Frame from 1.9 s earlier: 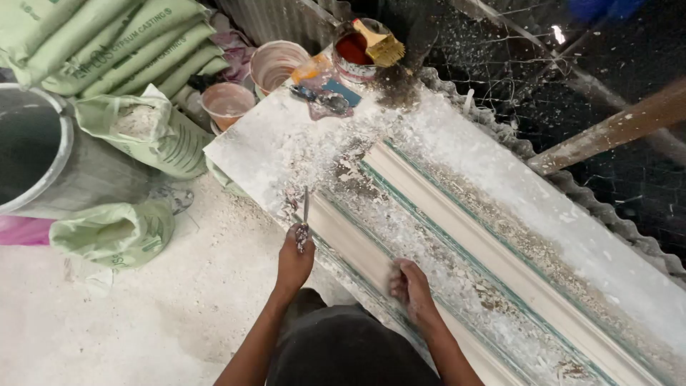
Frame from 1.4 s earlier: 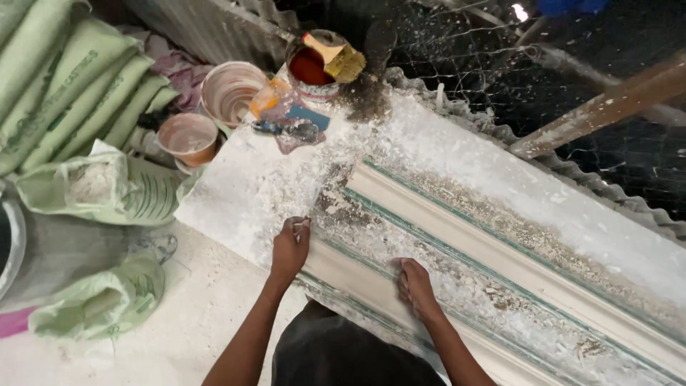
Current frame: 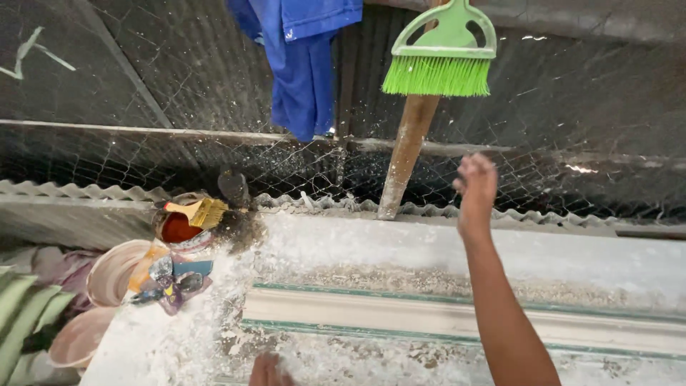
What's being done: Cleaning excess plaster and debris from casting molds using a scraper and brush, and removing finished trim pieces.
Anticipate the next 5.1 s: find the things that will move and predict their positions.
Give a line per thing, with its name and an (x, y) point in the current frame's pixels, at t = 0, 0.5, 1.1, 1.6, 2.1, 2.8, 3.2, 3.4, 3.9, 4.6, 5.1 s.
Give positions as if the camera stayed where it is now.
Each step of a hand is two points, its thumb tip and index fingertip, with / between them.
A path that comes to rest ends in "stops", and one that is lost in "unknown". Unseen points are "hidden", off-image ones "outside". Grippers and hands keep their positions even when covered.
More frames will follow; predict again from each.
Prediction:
green hand brush: (442, 54) (409, 56) (326, 361) (209, 337) (219, 309) (243, 305) (225, 271) (257, 266) (272, 257) (252, 244) (263, 258)
left hand: (285, 367)/(279, 353) (271, 345)/(263, 328) (313, 366)/(321, 376) (201, 336)/(211, 319) (223, 315)/(224, 307) (253, 315)/(244, 292) (226, 280)/(223, 278) (256, 257)/(248, 274) (270, 259)/(264, 265) (252, 261)/(257, 234) (271, 267)/(260, 252)
right hand: (472, 168)/(473, 156) (448, 69)/(445, 63) (344, 331)/(343, 332) (332, 372)/(329, 350) (331, 371)/(325, 360) (319, 374)/(316, 362) (319, 383)/(322, 367) (321, 385)/(321, 370) (374, 332)/(374, 325) (381, 306)/(388, 293) (383, 306)/(391, 293)

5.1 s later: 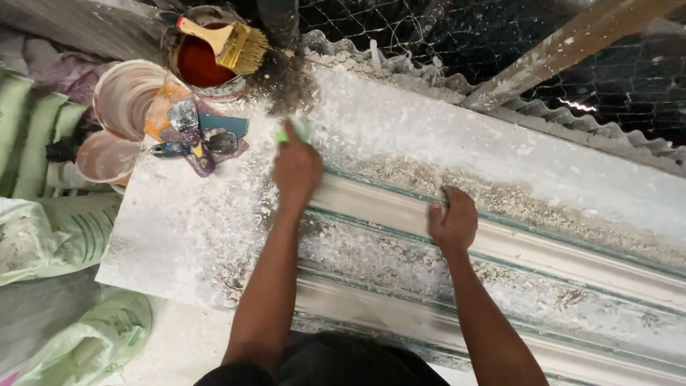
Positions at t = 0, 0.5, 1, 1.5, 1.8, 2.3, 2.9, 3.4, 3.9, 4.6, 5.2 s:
green hand brush: (292, 134) (283, 88) (308, 70) (344, 95) (410, 103) (473, 176) (431, 149) (521, 137) (572, 157) (446, 170) (377, 175)
left hand: (305, 150)/(286, 123) (290, 107)/(286, 78) (317, 73)/(317, 59) (361, 93)/(359, 84) (412, 118)/(402, 117) (480, 165)/(465, 136) (440, 144)/(426, 106) (535, 136)/(525, 100) (567, 165)/(579, 132) (447, 169)/(429, 139) (379, 190)/(377, 166)
right hand: (435, 204)/(444, 188) (439, 203)/(447, 187) (441, 203)/(449, 186) (431, 204)/(442, 186) (433, 201)/(446, 179) (529, 182)/(541, 162) (542, 193)/(545, 173) (561, 189)/(572, 172) (570, 189)/(585, 176) (578, 207)/(579, 190) (476, 226)/(493, 208)

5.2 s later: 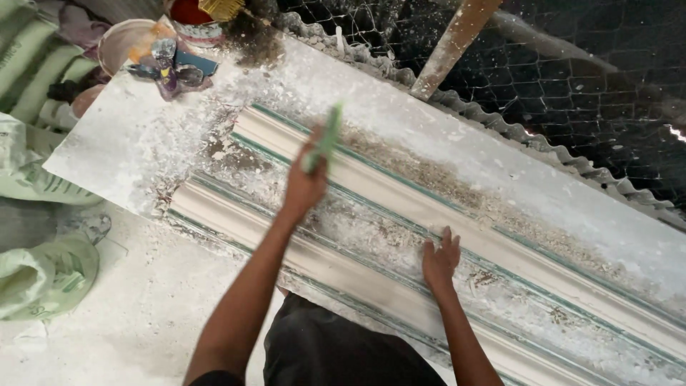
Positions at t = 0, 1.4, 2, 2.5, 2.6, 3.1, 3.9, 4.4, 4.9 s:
green hand brush: (325, 142) (228, 169) (267, 215) (120, 176) (126, 184) (177, 228) (169, 227) (266, 269) (366, 317)
left hand: (324, 155)/(327, 134) (237, 165)/(214, 152) (279, 212)/(249, 198) (128, 180)/(110, 156) (129, 186)/(127, 174) (171, 242)/(177, 230) (174, 225)/(140, 203) (260, 280)/(248, 245) (367, 320)/(354, 287)
right hand: (428, 240)/(448, 227) (398, 240)/(412, 225) (394, 244)/(395, 237) (358, 246)/(367, 231) (348, 257)/(356, 238) (350, 260)/(353, 243) (377, 301)/(375, 284) (418, 334)/(398, 328) (429, 343)/(410, 337)

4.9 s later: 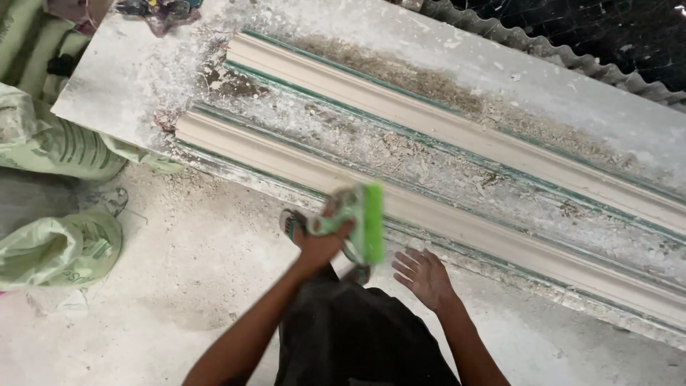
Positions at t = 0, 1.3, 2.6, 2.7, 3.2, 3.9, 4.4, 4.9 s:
green hand brush: (359, 223) (300, 138) (391, 151) (364, 130) (454, 177) (474, 210) (459, 208) (303, 211)
left hand: (359, 223)/(344, 200) (285, 129)/(267, 113) (395, 146)/(389, 124) (363, 114)/(356, 131) (459, 174)/(450, 144) (467, 202)/(450, 175) (461, 204)/(441, 174) (312, 206)/(282, 206)
right hand: (426, 249)/(408, 249) (400, 180)/(404, 166) (435, 182)/(448, 165) (436, 184)/(449, 169) (478, 190)/(488, 177) (504, 204)/(504, 186) (496, 209)/(494, 194) (480, 229)/(469, 222)

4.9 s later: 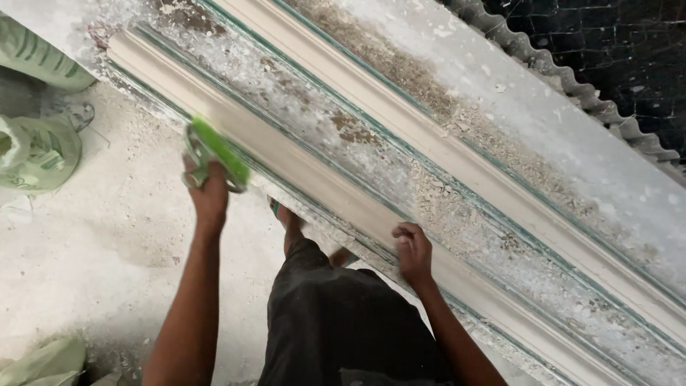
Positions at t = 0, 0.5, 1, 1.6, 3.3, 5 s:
green hand brush: (214, 155) (296, 206) (391, 307) (383, 280) (435, 285) (389, 170)
left hand: (224, 153)/(195, 143) (296, 208)/(259, 167) (384, 321)/(397, 286) (373, 285)/(363, 253) (439, 289)/(442, 262) (396, 170)/(386, 151)
right hand: (402, 235)/(397, 226) (434, 254)/(431, 244) (438, 318)/(418, 302) (433, 292)/(412, 280) (454, 195)/(455, 175) unknown

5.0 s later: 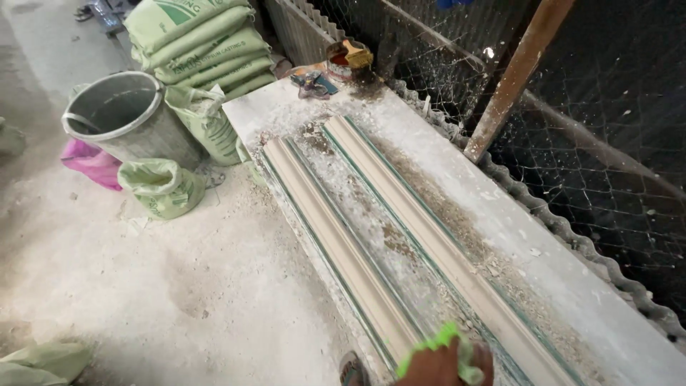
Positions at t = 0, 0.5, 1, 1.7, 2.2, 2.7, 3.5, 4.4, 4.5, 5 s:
green hand brush: (447, 348) (382, 216) (440, 328) outside (478, 305) (469, 224) (421, 191) (525, 303) outside (533, 257)
left hand: (454, 353)/(450, 328) (392, 227)/(389, 201) (437, 316)/(444, 290) (468, 384)/(476, 353) (485, 316)/(484, 281) (483, 229)/(471, 208) (435, 193)/(427, 168) (532, 314)/(534, 289) outside/(596, 370) (539, 275)/(527, 257)

